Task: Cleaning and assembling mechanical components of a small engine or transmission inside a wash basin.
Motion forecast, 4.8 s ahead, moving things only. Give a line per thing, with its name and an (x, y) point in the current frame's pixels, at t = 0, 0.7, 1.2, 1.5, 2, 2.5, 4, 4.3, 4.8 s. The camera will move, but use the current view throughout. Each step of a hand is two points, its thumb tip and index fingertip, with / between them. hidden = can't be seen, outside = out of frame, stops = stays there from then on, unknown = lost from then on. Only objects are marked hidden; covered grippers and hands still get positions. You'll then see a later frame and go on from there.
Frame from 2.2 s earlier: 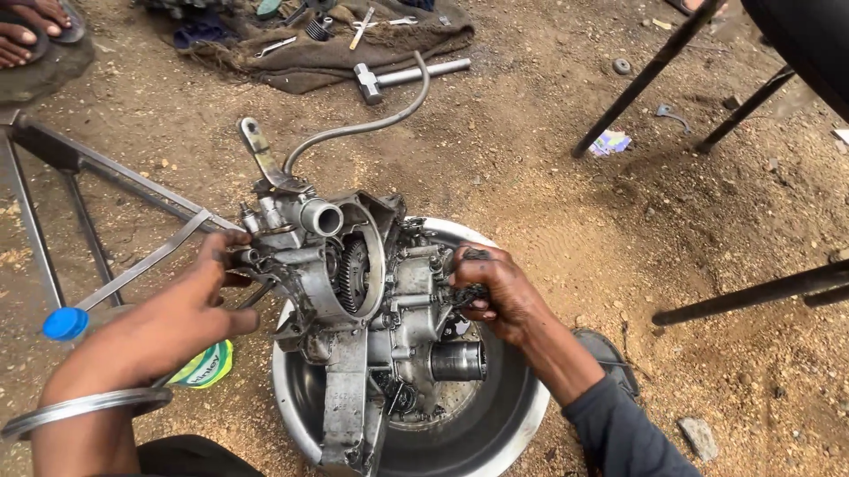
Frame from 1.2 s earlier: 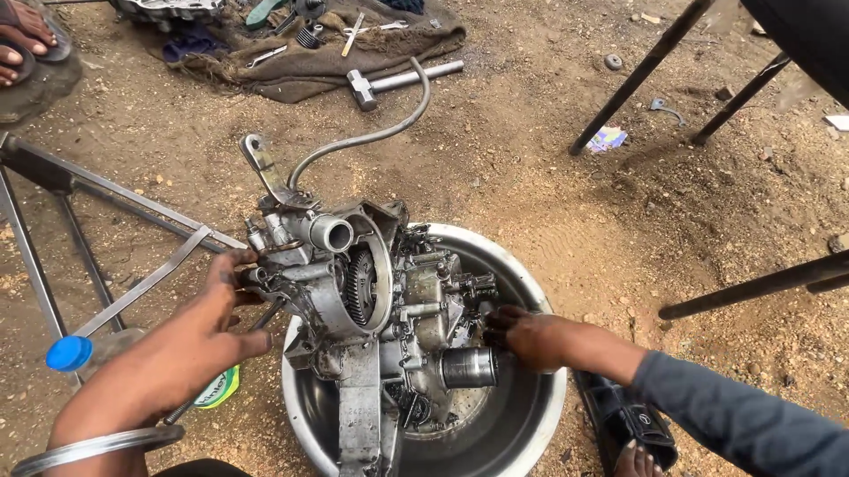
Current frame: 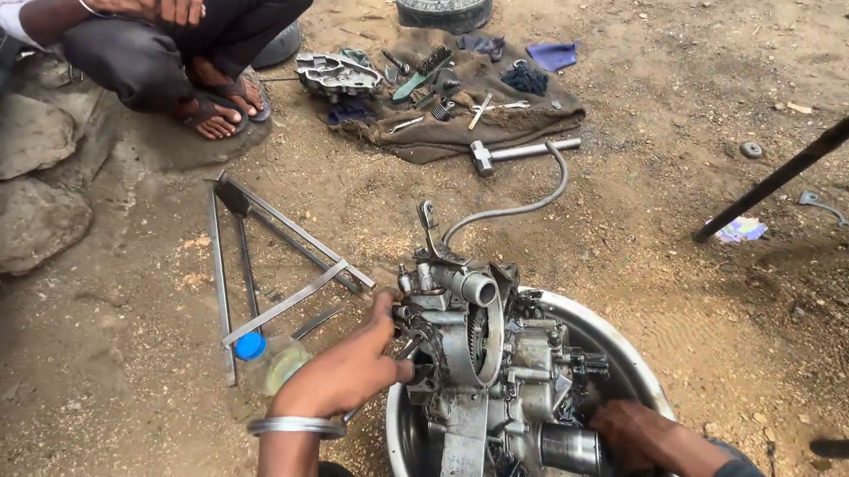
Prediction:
grey metal engine crankcase: (480, 371) (468, 380) (466, 376) (472, 379) (463, 383) (464, 378) (486, 375) (485, 377) (480, 384)
dark oily cleaning rag: hidden (609, 454) (555, 391) (571, 404) (547, 355) (521, 287) hidden hidden hidden
right hand: (599, 428)/(593, 423) (623, 468)/(605, 455) (538, 430)/(541, 383) (543, 434)/(537, 401) (520, 363)/(523, 361) (508, 313)/(510, 300) (578, 403)/(577, 392) (560, 396)/(561, 397) (585, 411)/(591, 415)

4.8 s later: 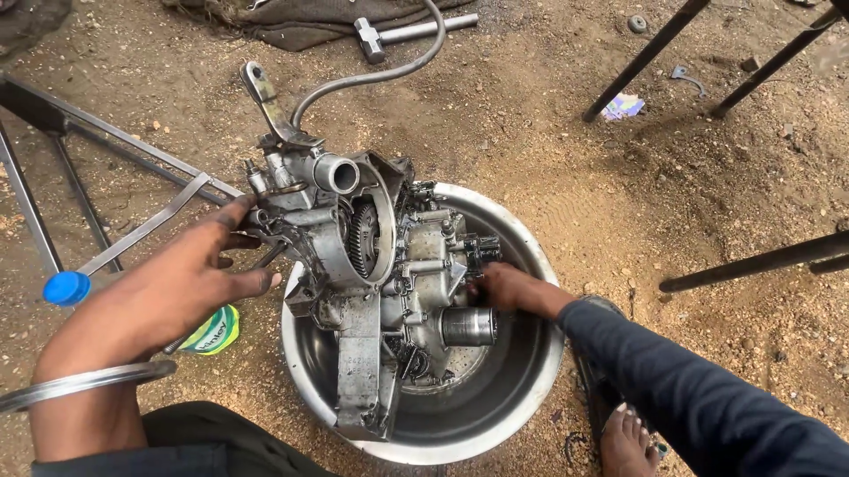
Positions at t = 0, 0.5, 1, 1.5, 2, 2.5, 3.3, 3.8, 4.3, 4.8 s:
grey metal engine crankcase: (371, 278) (371, 271) (385, 269) (388, 271) (380, 269) (379, 270) (374, 268) (375, 265) (384, 280) (373, 284)
dark oily cleaning rag: hidden (521, 292) (414, 162) (403, 167) (405, 168) (403, 169) (422, 183) (438, 178) (422, 194) (539, 363)
left hand: (273, 275)/(239, 202) (268, 273)/(235, 194) (288, 271)/(263, 197) (292, 271)/(269, 194) (287, 273)/(259, 203) (288, 271)/(260, 201) (272, 273)/(243, 207) (270, 275)/(248, 210) (282, 278)/(260, 208) (269, 283)/(251, 203)
right hand: (492, 287)/(498, 290) (517, 277)/(490, 264) (418, 198)/(419, 164) (426, 166)/(430, 136) (435, 195)/(398, 186) (436, 195)/(388, 179) (436, 200)/(429, 169) (451, 177)/(449, 172) (440, 205)/(450, 207) (495, 345)/(497, 333)

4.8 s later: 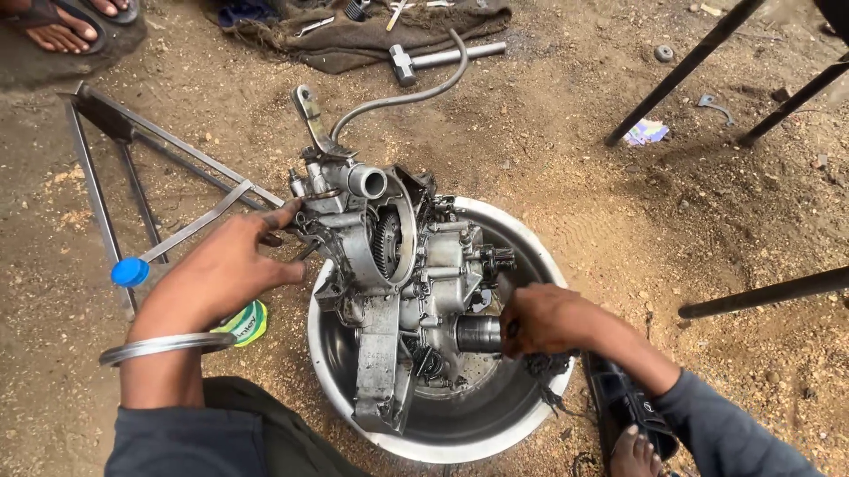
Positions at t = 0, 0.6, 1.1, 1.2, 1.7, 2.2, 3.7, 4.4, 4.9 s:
grey metal engine crankcase: (393, 281) (407, 274) (414, 269) (410, 270) (412, 266) (407, 271) (407, 271) (430, 255) (434, 255)
dark oily cleaning rag: (547, 364) (432, 178) (420, 178) (418, 178) (420, 169) (409, 212) (469, 278) (523, 179) (403, 97)
left hand: (302, 274)/(290, 205) (317, 268)/(297, 218) (331, 265)/(318, 204) (329, 264)/(314, 208) (327, 258)/(308, 203) (322, 262)/(309, 207) (344, 265)/(296, 197) (434, 211)/(364, 189) (436, 212)/(364, 194)
right hand: (504, 345)/(507, 336) (443, 195)/(445, 171) (450, 188)/(437, 171) (449, 187)/(437, 174) (455, 201)/(430, 169) (435, 213)/(421, 206) (460, 231)/(448, 239) (511, 124)/(503, 159) (361, 58)/(365, 81)

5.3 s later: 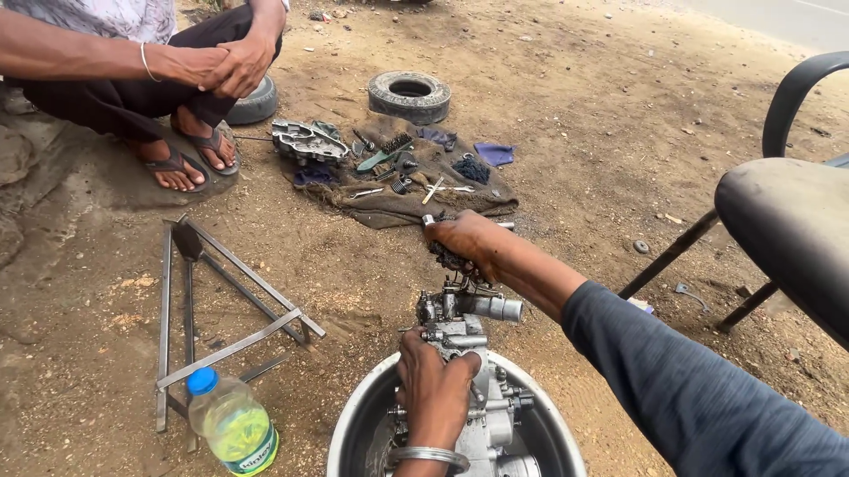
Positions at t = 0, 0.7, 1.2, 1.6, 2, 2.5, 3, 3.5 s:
grey metal engine crankcase: (478, 397) (463, 387) (465, 397) (441, 395) (432, 401) (430, 403) (441, 393) (443, 394)
dark oily cleaning rag: (456, 257) (495, 304) (523, 427) (509, 403) (514, 409) (521, 419) (529, 368) (511, 366)
left hand: (480, 359)/(412, 335) (450, 343)/(410, 318) (407, 341)/(388, 319) (346, 387)/(334, 377) (324, 383)/(319, 382) (314, 387)/(311, 385) (357, 379)/(346, 370) (359, 366)/(345, 356)
right hand: (424, 232)/(437, 252) (465, 297)/(485, 319) (544, 446)/(531, 421) (505, 418)/(503, 405) (496, 428)/(495, 423) (534, 441)/(528, 433) (537, 398)/(531, 375) (522, 343)/(526, 363)

